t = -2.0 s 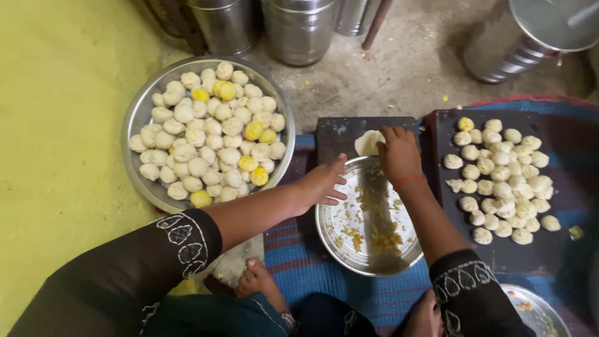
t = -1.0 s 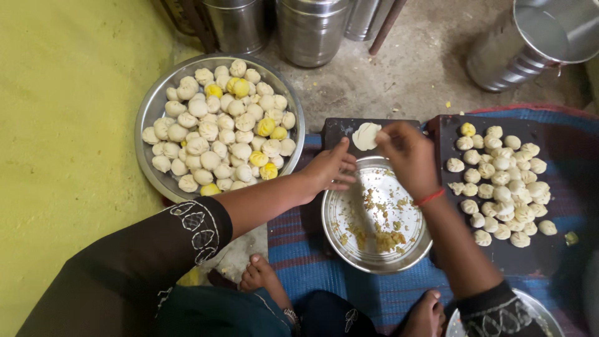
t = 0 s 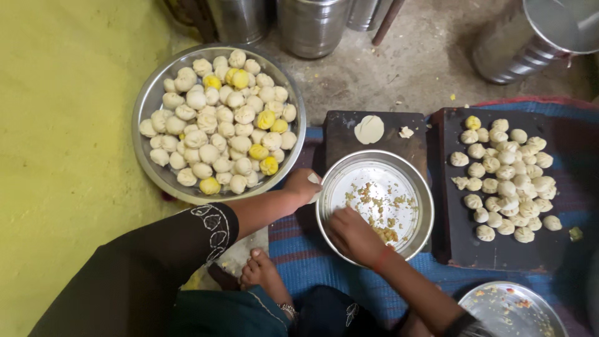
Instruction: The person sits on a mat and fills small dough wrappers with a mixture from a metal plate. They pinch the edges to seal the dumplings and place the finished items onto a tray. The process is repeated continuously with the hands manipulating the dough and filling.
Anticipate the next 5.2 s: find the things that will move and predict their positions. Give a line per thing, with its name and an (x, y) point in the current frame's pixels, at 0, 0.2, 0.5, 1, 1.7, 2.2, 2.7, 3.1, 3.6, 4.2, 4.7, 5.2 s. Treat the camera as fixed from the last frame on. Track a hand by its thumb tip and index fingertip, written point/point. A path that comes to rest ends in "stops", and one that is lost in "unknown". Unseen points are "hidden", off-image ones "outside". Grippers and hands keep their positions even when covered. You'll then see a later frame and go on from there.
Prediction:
round dough wrapper (dumpling): (314, 184) (314, 186) (315, 187) (315, 186) (314, 189) (347, 191) (350, 201) (354, 205) (361, 207) (365, 207) (369, 207) (366, 192)
left hand: (322, 189)/(320, 185) (322, 188)/(320, 184) (322, 187)/(321, 183) (322, 186)/(321, 183) (315, 181)/(316, 188) (350, 180)/(354, 182) (350, 191)/(351, 189) (353, 192)/(354, 192) (361, 188)/(372, 198) (363, 193)/(375, 201) (367, 202)/(382, 205) (365, 181)/(375, 187)
right hand: (330, 234)/(330, 228) (374, 236)/(371, 229) (386, 210)/(381, 196) (349, 199)/(355, 188) (379, 239)/(365, 218) (378, 240)/(365, 223) (395, 240)/(372, 213) (391, 233)/(380, 212) (391, 219)/(383, 198) (387, 220)/(372, 205) (380, 216)/(378, 208) (411, 210)/(408, 199)

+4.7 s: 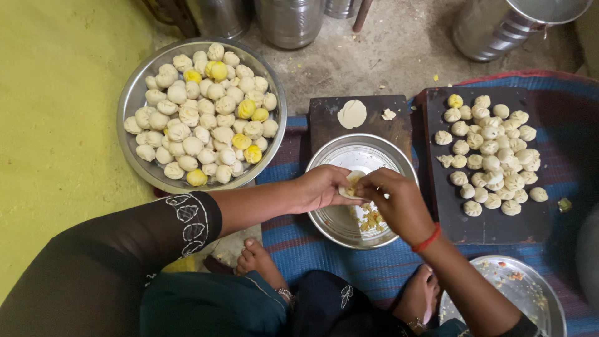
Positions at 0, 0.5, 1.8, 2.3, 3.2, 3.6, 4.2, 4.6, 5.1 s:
round dough wrapper (dumpling): (353, 185) (349, 171) (347, 177) (350, 177) (355, 176) (353, 181) (351, 186) (353, 191) (354, 192)
left hand: (351, 180)/(366, 183) (347, 160)/(358, 167) (348, 164)/(360, 173) (353, 170)/(361, 172) (361, 174)/(364, 175) (362, 181)/(361, 179) (358, 188)/(360, 187) stops
right hand: (362, 192)/(360, 184) (398, 188)/(394, 177) (384, 178)/(375, 173) (388, 178)/(387, 171) (370, 184)/(369, 180) (367, 186)/(367, 180) (364, 190)/(364, 187) (360, 196)/(368, 187) (361, 194)/(367, 189)

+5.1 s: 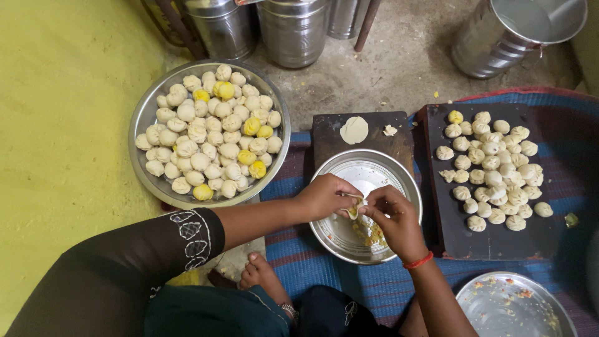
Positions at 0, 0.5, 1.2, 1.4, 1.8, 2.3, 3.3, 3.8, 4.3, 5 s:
round dough wrapper (dumpling): (355, 206) (357, 194) (355, 198) (357, 200) (355, 205) (356, 205) (348, 208) (345, 209) (350, 197) (346, 200)
left hand: (357, 202)/(363, 199) (358, 196)/(361, 187) (355, 200)/(364, 186) (357, 189)/(362, 192) (359, 202)/(364, 202) (354, 195)/(355, 188) (351, 199)/(354, 203) (349, 200)/(352, 207) (354, 161)/(357, 188) (339, 154)/(363, 192)
right hand: (361, 208)/(366, 203) (371, 200)/(370, 197) (368, 201)/(371, 200) (367, 204)/(370, 202) (363, 207)/(365, 204) (361, 205)/(364, 204) (356, 206)/(357, 203) (350, 205)/(354, 201) (355, 196)/(359, 196) (354, 198)/(355, 196)

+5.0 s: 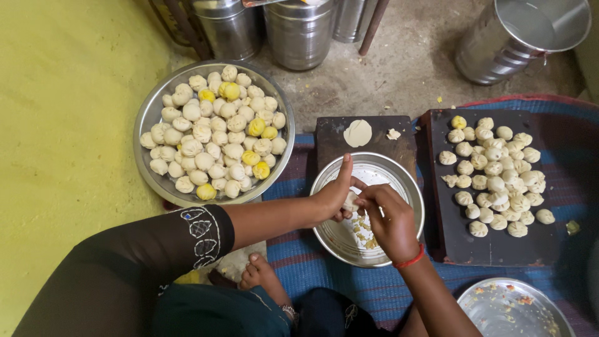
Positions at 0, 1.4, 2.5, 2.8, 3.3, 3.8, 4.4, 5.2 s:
round dough wrapper (dumpling): (351, 200) (359, 189) (354, 169) (360, 177) (369, 204) (503, 239) stops
left hand: (345, 155)/(367, 193) (368, 189)/(373, 195) (363, 167)/(376, 160) (360, 154)/(379, 168) (354, 160)/(363, 172) (345, 163)/(349, 175) (335, 166)/(345, 188) (369, 102)/(368, 103)
right hand: (359, 199)/(361, 196) (373, 198)/(373, 185) (409, 145)/(409, 135) (398, 171)/(401, 159) (368, 214)/(373, 199) (504, 236)/(512, 239) (367, 127)/(372, 117) (373, 139)/(376, 123)

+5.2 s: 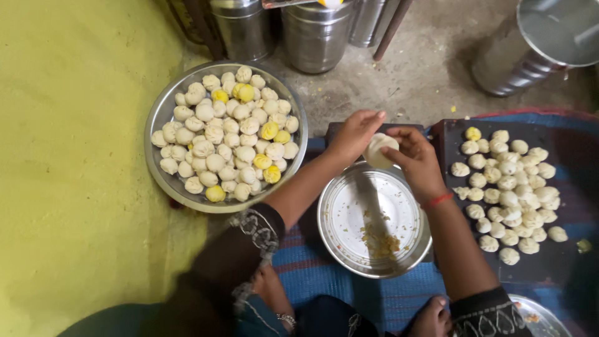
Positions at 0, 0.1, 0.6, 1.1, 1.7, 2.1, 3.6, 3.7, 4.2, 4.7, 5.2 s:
round dough wrapper: (380, 151) (386, 161) (388, 193) (412, 197) (319, 182) (322, 181) (327, 169) (326, 161) (330, 160) (335, 163) (336, 166)
round steel plate of filling: (375, 219) (375, 219) (375, 219) (375, 219) (375, 219) (375, 219) (374, 208) (371, 196) stops
left hand: (384, 113)/(381, 114) (378, 119)/(389, 136) (372, 175)/(373, 176) (365, 172)/(372, 182) (304, 168)/(319, 160) (306, 167)/(323, 161) (311, 152)/(328, 148) (312, 145)/(327, 139) (321, 143)/(337, 143) (321, 144)/(340, 145) (325, 148)/(338, 151)
right hand: (385, 151)/(389, 135) (391, 160)/(392, 144) (400, 187)/(400, 181) (412, 181)/(408, 178) (370, 248)/(362, 229) (370, 223)/(364, 201) (390, 247)/(383, 241) (384, 230)/(375, 220) (403, 187)/(398, 174) (396, 205)/(395, 201) (379, 227)/(372, 214)

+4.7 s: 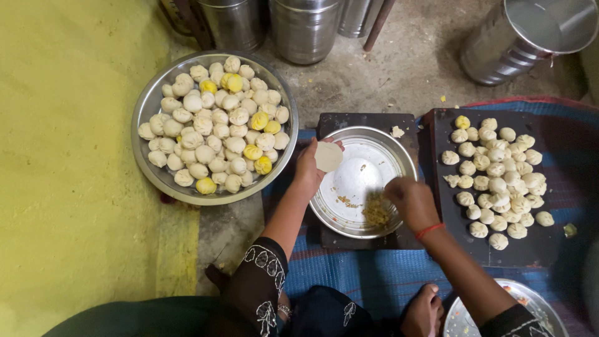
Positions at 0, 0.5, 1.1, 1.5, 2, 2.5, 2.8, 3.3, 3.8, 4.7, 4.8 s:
round dough wrapper: (328, 156) (330, 159) (323, 163) (335, 163) (344, 170) (341, 176) (356, 180) (367, 180) (367, 178) (327, 159) (323, 163)
left hand: (314, 139)/(332, 139) (318, 143)/(331, 145) (313, 149)/(327, 152) (325, 148)/(336, 149) (334, 155)/(340, 158) (333, 163)/(339, 165) (348, 166)/(357, 170) (364, 170)/(373, 170) (362, 177)/(373, 173) (319, 154)/(332, 153) (316, 158)/(328, 156)
right hand: (389, 197)/(388, 192) (373, 219)/(366, 207) (349, 230)/(343, 223) (374, 216)/(372, 202) (380, 226)/(366, 213) (365, 214)/(361, 207) (381, 195)/(378, 177) (378, 186)/(375, 166) (376, 182)/(376, 178) (379, 187)/(381, 186) (371, 192)/(374, 188)

